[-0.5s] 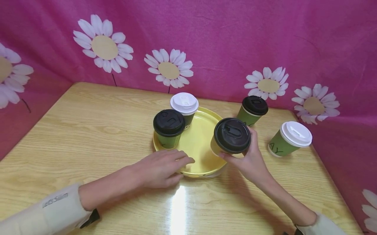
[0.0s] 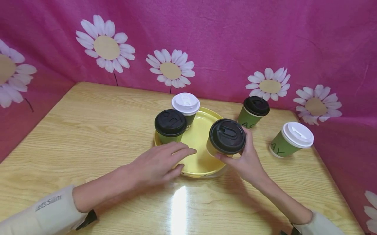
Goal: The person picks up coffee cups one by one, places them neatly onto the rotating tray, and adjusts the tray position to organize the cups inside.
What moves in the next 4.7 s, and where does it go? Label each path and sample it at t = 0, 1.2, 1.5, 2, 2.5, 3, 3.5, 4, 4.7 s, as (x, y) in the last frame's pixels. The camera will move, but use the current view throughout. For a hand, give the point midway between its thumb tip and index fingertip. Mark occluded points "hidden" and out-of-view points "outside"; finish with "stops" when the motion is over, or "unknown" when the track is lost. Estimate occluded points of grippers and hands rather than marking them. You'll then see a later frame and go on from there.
brown paper cup with black lid: (226, 140) (209, 145) (205, 145) (201, 146) (197, 147) (195, 149) (193, 150) stops
left hand: (191, 156) (190, 148) (191, 148) (192, 149) (192, 151) (192, 153) (191, 154) stops
right hand: (226, 140) (211, 146) (207, 146) (202, 146) (198, 148) (196, 148) (195, 150) stops

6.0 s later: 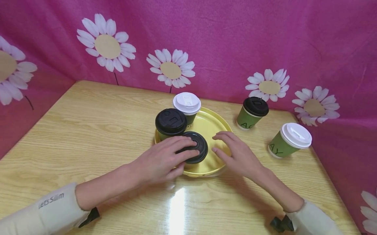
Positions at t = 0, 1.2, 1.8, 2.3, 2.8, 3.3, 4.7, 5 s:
brown paper cup with black lid: (192, 151) (192, 151) (192, 151) (190, 150) (188, 149) (186, 148) (180, 143) (178, 142)
green paper cup with black lid: (171, 127) (171, 127) (171, 126) (171, 125) (171, 123) (171, 122) (174, 116) (174, 114)
dark paper cup with white lid: (187, 109) (187, 109) (187, 109) (189, 109) (190, 109) (192, 109) (197, 109) (199, 109)
left hand: (194, 155) (194, 156) (193, 155) (191, 155) (190, 154) (188, 153) (181, 149) (178, 147)
right hand: (214, 142) (221, 158) (222, 162) (220, 163) (218, 165) (216, 167) (208, 171) (207, 172)

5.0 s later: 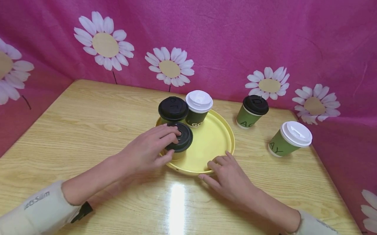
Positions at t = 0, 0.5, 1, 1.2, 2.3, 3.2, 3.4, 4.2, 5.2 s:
brown paper cup with black lid: (177, 142) (176, 139) (175, 137) (175, 137) (174, 137) (174, 136) (173, 134) (172, 129) (172, 125)
green paper cup with black lid: (173, 114) (175, 112) (176, 111) (177, 111) (176, 111) (178, 110) (179, 109) (184, 108) (189, 107)
dark paper cup with white lid: (198, 108) (201, 109) (202, 109) (203, 109) (202, 110) (204, 110) (205, 110) (211, 113) (215, 116)
left hand: (177, 146) (174, 143) (172, 141) (172, 140) (172, 141) (172, 140) (171, 138) (170, 131) (172, 125)
right hand: (206, 171) (203, 172) (201, 173) (201, 173) (220, 161) (219, 165) (217, 166) (210, 172) (204, 173)

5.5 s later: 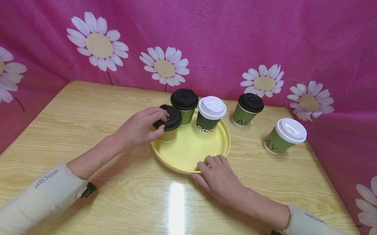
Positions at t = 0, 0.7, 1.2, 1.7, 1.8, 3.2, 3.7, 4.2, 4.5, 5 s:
left hand: (167, 124) (167, 122) (167, 121) (167, 121) (167, 120) (167, 121) (168, 121) (168, 122) (170, 122) (175, 126)

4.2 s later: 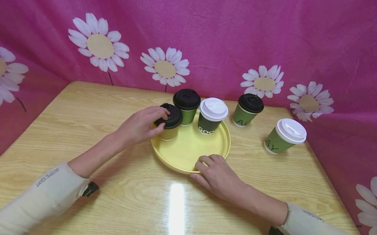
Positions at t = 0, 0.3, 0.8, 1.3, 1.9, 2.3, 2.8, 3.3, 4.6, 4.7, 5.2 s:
left hand: (168, 122) (170, 122) (175, 127) (184, 149) (186, 162) (185, 164) (182, 168) stops
right hand: (197, 172) (197, 172) (197, 172) (197, 171) (198, 171) (198, 172) (198, 172) (199, 169) (239, 138) (241, 137) (258, 134)

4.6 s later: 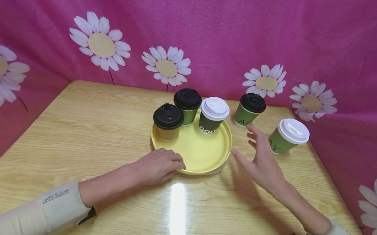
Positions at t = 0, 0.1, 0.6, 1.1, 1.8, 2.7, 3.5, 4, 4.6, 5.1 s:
right hand: (241, 138) (243, 137) (260, 134) (275, 136) (294, 139) (302, 141) (296, 144) (292, 143) (289, 140) (287, 139)

